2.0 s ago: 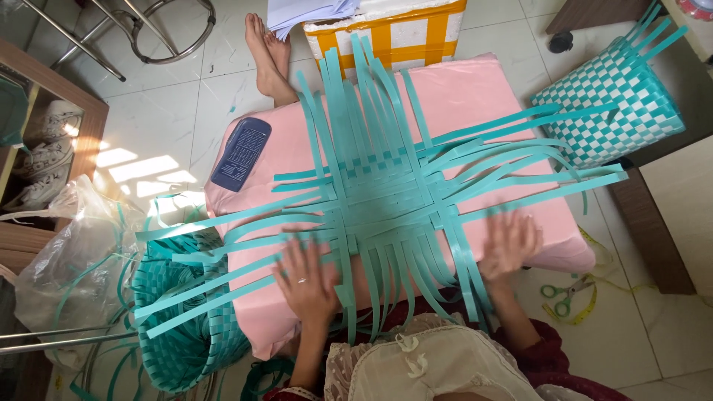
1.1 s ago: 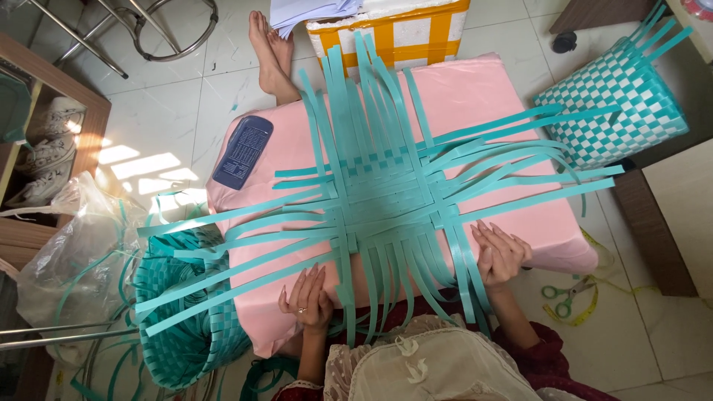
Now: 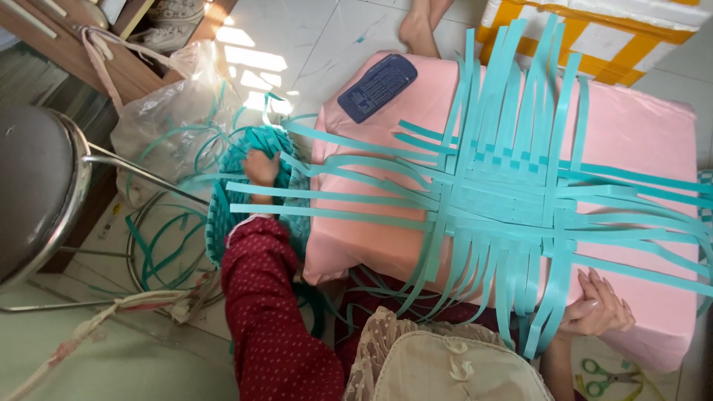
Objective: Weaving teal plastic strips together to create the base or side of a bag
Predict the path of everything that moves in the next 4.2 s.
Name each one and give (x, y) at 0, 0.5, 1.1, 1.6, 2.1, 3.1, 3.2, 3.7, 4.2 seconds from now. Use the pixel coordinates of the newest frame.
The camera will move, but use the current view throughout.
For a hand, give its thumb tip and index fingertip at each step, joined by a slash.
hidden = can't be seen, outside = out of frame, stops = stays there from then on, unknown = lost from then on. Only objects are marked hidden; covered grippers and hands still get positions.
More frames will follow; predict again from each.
dark teal plastic strip: hidden (230, 126) (170, 112) (363, 145) (661, 152) (630, 161) (619, 169) (614, 165) (608, 166)
left hand: (281, 151)/(260, 155) (256, 150)/(257, 163) (181, 106)/(188, 105) (565, 217)/(553, 213) (484, 125)/(475, 132) (476, 119)/(478, 121) (465, 115)/(470, 108) (473, 137)/(475, 118) (471, 140)/(479, 115)
right hand: (592, 299)/(583, 275) (604, 303)/(595, 276) outside (609, 213)/(610, 195) outside (511, 141)/(514, 138) (520, 135)/(520, 137) (514, 136)/(512, 140) (509, 142)/(507, 144)

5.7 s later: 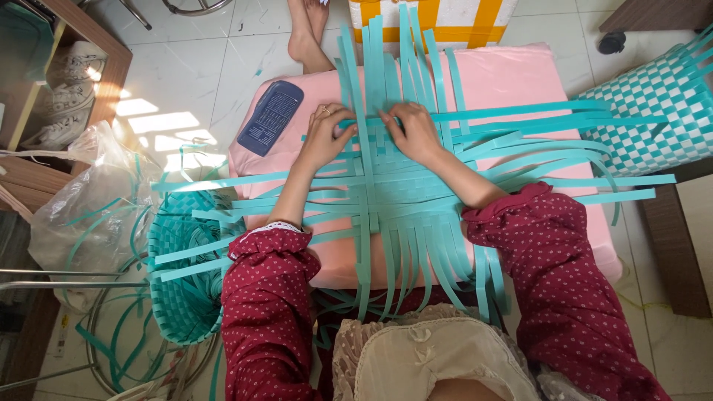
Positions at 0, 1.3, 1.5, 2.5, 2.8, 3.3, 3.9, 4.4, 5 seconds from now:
dark teal plastic strip: (462, 115) (444, 61) (436, 48) (438, 66) (442, 86) (444, 107) (445, 115) (460, 112) (460, 94)
left hand: (356, 127)/(357, 116) (352, 132)/(352, 110) (352, 132)/(353, 109) (349, 119)/(349, 112) (352, 121)/(356, 112) (296, 91)/(305, 81) (367, 134)/(375, 112) (372, 132)/(386, 120) (371, 132)/(374, 116)
right hand: (384, 112)/(389, 121) (373, 109)/(370, 113) (376, 100)/(376, 94) (383, 131)/(384, 122) (387, 125)/(373, 123) (382, 115)/(381, 111) (376, 121)/(374, 112) (409, 130)/(384, 103) (395, 109)/(390, 103)

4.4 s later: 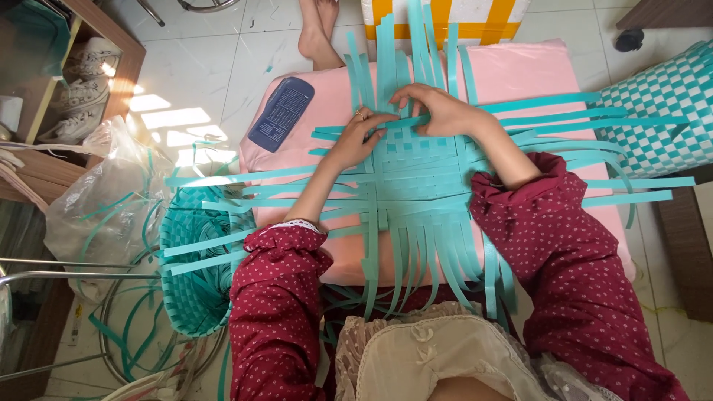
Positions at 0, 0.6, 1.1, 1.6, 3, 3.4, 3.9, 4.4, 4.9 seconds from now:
dark teal plastic strip: (474, 110) (474, 92) (461, 83) (461, 82) (458, 110) (477, 117) (482, 102) (475, 90) (477, 89)
left hand: (382, 129)/(397, 117) (382, 129)/(385, 113) (378, 112)/(382, 112) (379, 114)/(380, 110) (382, 122)/(387, 114) (386, 128)/(387, 112) (407, 134)/(405, 114) (403, 108)/(400, 107) (399, 107)/(398, 99)
right hand: (421, 127)/(395, 100) (407, 106)/(402, 100) (402, 106)/(402, 104) (393, 107)/(400, 95) (404, 134)/(390, 128) (418, 129)/(417, 111) (431, 112)/(421, 106) (416, 124)/(418, 111) (409, 113)/(410, 108)

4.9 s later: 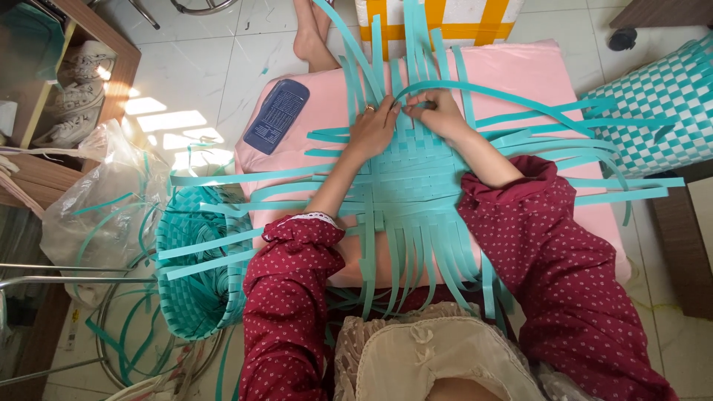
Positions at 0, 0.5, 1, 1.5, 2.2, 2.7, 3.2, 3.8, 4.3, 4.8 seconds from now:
dark teal plastic strip: (474, 88) (469, 77) (485, 116) (481, 119) (491, 112) (485, 82) (486, 82) (482, 82) (497, 117) (494, 68)
left hand: (396, 107)/(394, 99) (397, 107)/(396, 102) (385, 113)/(382, 94) (327, 129)/(328, 131) (423, 132)/(424, 107) (416, 110)/(416, 113) (415, 111)/(413, 114) (417, 113)/(412, 116) (415, 125)/(415, 98) (424, 124)/(433, 103)
right hand: (406, 112)/(407, 108) (412, 143)/(416, 135) (431, 122)/(430, 109) (431, 124)/(426, 118) (443, 124)/(430, 106) (437, 123)/(432, 113) (427, 118)/(426, 105) (433, 123)/(432, 113) (450, 123)/(442, 116) (452, 121)/(440, 104)

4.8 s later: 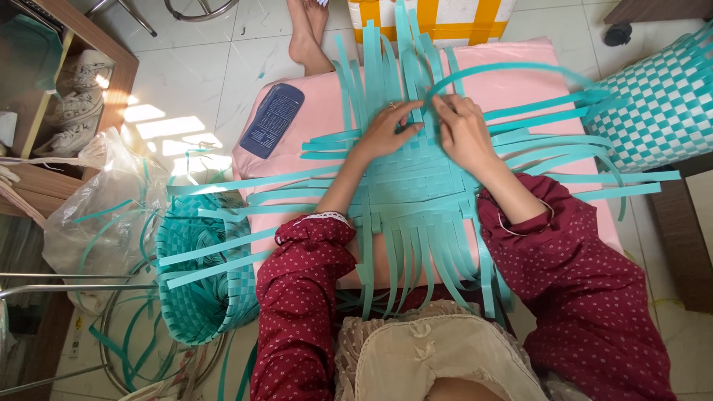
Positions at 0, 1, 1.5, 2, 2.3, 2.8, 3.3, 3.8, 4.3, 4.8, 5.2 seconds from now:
dark teal plastic strip: (485, 68) (488, 55) (485, 55) (480, 51) (477, 42) (502, 93) (507, 96) (497, 99) stops
right hand: (445, 121)/(432, 105) (436, 107)/(444, 101) (449, 118)/(445, 106) (439, 122)/(445, 119) (443, 139)/(439, 129) (455, 216)/(451, 208) (479, 288)/(473, 258) (456, 300)/(444, 297) (444, 240)/(422, 206) (504, 209)/(485, 166) (468, 191)/(468, 150)

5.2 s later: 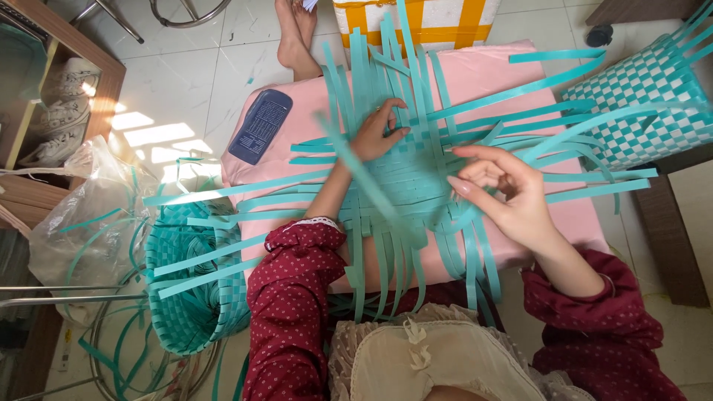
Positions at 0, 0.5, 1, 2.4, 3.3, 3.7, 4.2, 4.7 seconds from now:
left hand: (405, 130)/(404, 107) (404, 128)/(402, 105) (408, 127)/(391, 93) (404, 126)/(383, 96) (404, 125)/(383, 96) (404, 125)/(384, 95) (403, 126)/(384, 95) (415, 137)/(412, 103)
right hand: (458, 190)/(458, 150) (457, 169)/(454, 157) (534, 114)/(514, 82) (389, 90)/(395, 86) (381, 57)/(392, 64) (384, 40)/(395, 48) (417, 101)/(410, 98) (444, 122)/(445, 112)

